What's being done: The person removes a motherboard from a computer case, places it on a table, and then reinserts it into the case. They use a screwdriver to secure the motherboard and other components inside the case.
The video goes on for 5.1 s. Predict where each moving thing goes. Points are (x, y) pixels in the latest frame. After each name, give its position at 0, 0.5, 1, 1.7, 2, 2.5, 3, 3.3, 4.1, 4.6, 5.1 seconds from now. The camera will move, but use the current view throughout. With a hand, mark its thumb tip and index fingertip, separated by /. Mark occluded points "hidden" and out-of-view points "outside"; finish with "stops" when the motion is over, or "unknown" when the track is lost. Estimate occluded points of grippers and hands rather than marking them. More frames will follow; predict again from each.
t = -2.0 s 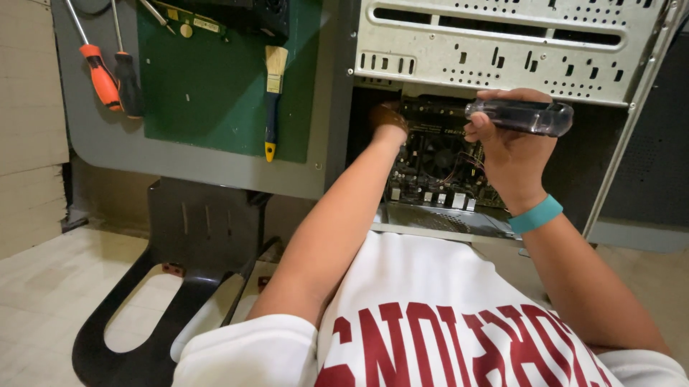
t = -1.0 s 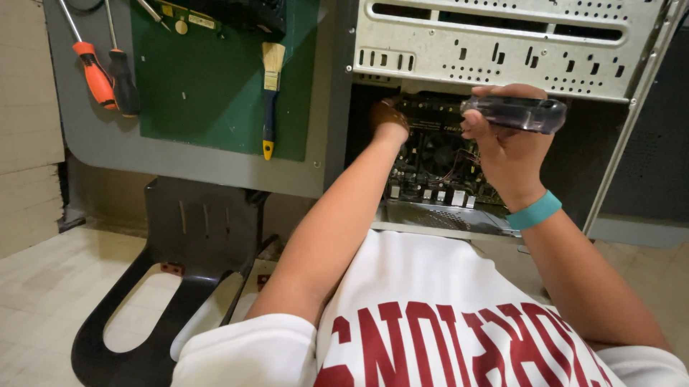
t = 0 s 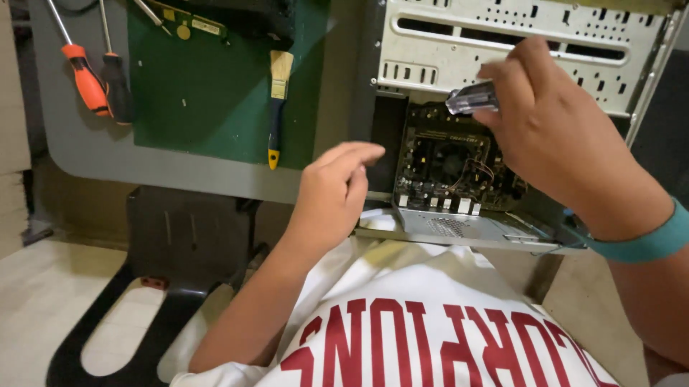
screwdriver with clear dark handle: (469, 100) (451, 108) (455, 111) (457, 103) (454, 106) (458, 100) (458, 97) (460, 96) (456, 104) (457, 109) (451, 110)
left hand: (357, 164)/(379, 148) (359, 145)/(347, 110) (359, 145)/(346, 109) (360, 143)/(347, 108) (360, 145)/(347, 107) stops
right hand: (478, 112)/(489, 79) (476, 127)/(475, 113) (449, 129)/(496, 123) (485, 110)/(472, 86) (444, 101)/(498, 103) (485, 134)/(486, 101) (486, 112)/(478, 91) (457, 97)/(511, 93) (485, 118)/(475, 91) (489, 116)/(478, 101) (466, 121)/(473, 100)

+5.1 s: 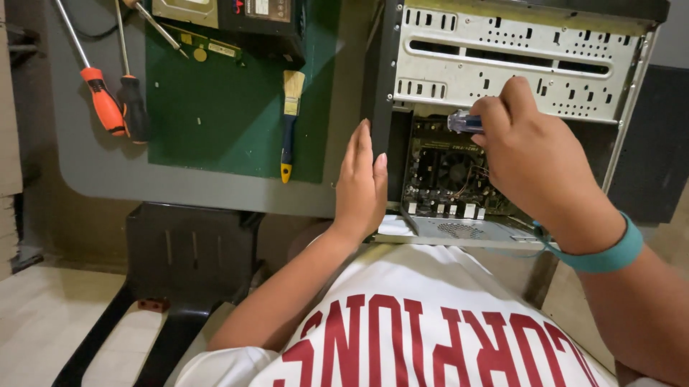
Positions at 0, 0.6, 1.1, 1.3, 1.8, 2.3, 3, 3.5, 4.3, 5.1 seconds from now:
screwdriver with clear dark handle: (463, 123) (479, 127) (476, 116) (471, 118) (472, 120) (479, 119) (473, 119) (466, 127) (469, 134) (455, 132)
left hand: (381, 157)/(366, 125) (380, 158)/(366, 125) (380, 158)/(367, 125) (381, 158)/(366, 125) (381, 158)/(365, 124) (382, 157)/(367, 125) (382, 158)/(367, 125) (434, 117)/(457, 79) (424, 112)/(444, 95) (423, 112)/(442, 94)
right hand: (477, 132)/(483, 113) (506, 145)/(503, 114) (503, 125)/(497, 104) (469, 119)/(513, 122) (477, 126)/(513, 121) (490, 124)/(521, 114) (512, 127)/(484, 110) (487, 134)/(490, 128) (468, 146)/(502, 143) (480, 143)/(474, 143)

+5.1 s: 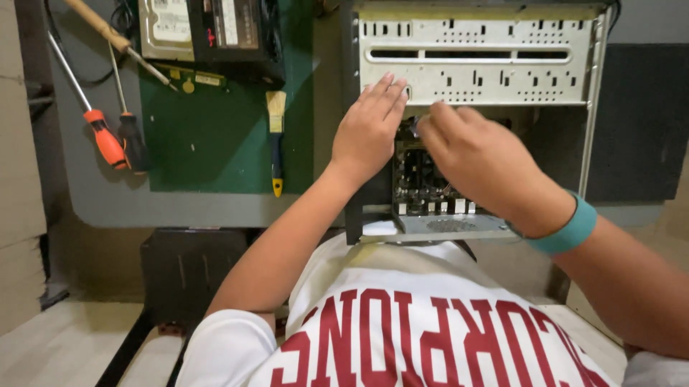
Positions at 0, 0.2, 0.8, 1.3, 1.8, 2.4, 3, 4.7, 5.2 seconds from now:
screwdriver with clear dark handle: (416, 128) (420, 125) (430, 128) (468, 130) outside outside outside hidden hidden
small metal screw: hidden hidden hidden hidden (625, 88) (625, 88) (632, 93) (472, 182) (454, 173)
left hand: (391, 115)/(406, 96) (390, 115)/(406, 96) (379, 103)/(388, 78) (362, 158)/(338, 88) (355, 135)/(328, 78) (358, 125)/(329, 79) (383, 115)/(367, 73) (498, 188)/(511, 158) (470, 178)/(476, 151)
right hand: (441, 136)/(434, 136) (436, 129)/(442, 128) (450, 133)/(446, 120) (474, 132)/(500, 131) outside outside outside unknown

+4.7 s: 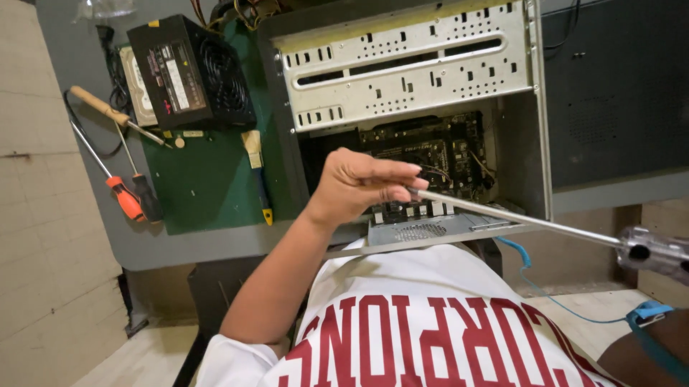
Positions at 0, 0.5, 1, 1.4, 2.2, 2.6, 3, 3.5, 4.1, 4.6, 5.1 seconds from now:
screwdriver with clear dark handle: hidden hidden (533, 208) (419, 232) (409, 234) (391, 231) (392, 225) (387, 229) (391, 229) (383, 229) (368, 232)
small metal screw: (410, 190) (394, 184) (395, 191) hidden hidden hidden hidden hidden hidden hidden hidden
left hand: (410, 201)/(414, 170) (386, 193)/(385, 168) (328, 183)/(324, 158) (305, 175)/(286, 147) (308, 175)/(294, 149) (309, 175)/(294, 149) (308, 174)/(295, 148) (309, 173)/(297, 148) (308, 171)/(303, 150) (308, 172)/(310, 152) (308, 173)/(310, 153)

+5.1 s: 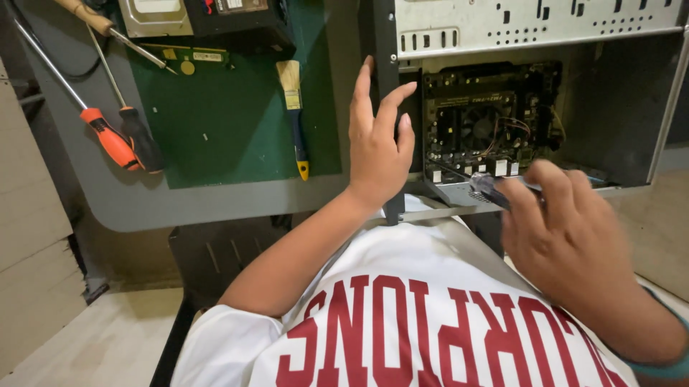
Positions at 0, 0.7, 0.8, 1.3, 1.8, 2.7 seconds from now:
screwdriver with clear dark handle: (487, 189) (499, 186) (496, 186) (489, 190) (500, 181) (496, 190)
left hand: (402, 115)/(413, 88) (401, 115)/(415, 94) (401, 114)/(415, 94) (402, 115)/(417, 97) stops
right hand: (510, 210)/(507, 187) (541, 224)/(533, 194) (518, 221)/(547, 186) (502, 222)/(518, 192) (513, 201)/(549, 181) (543, 223)/(519, 207)

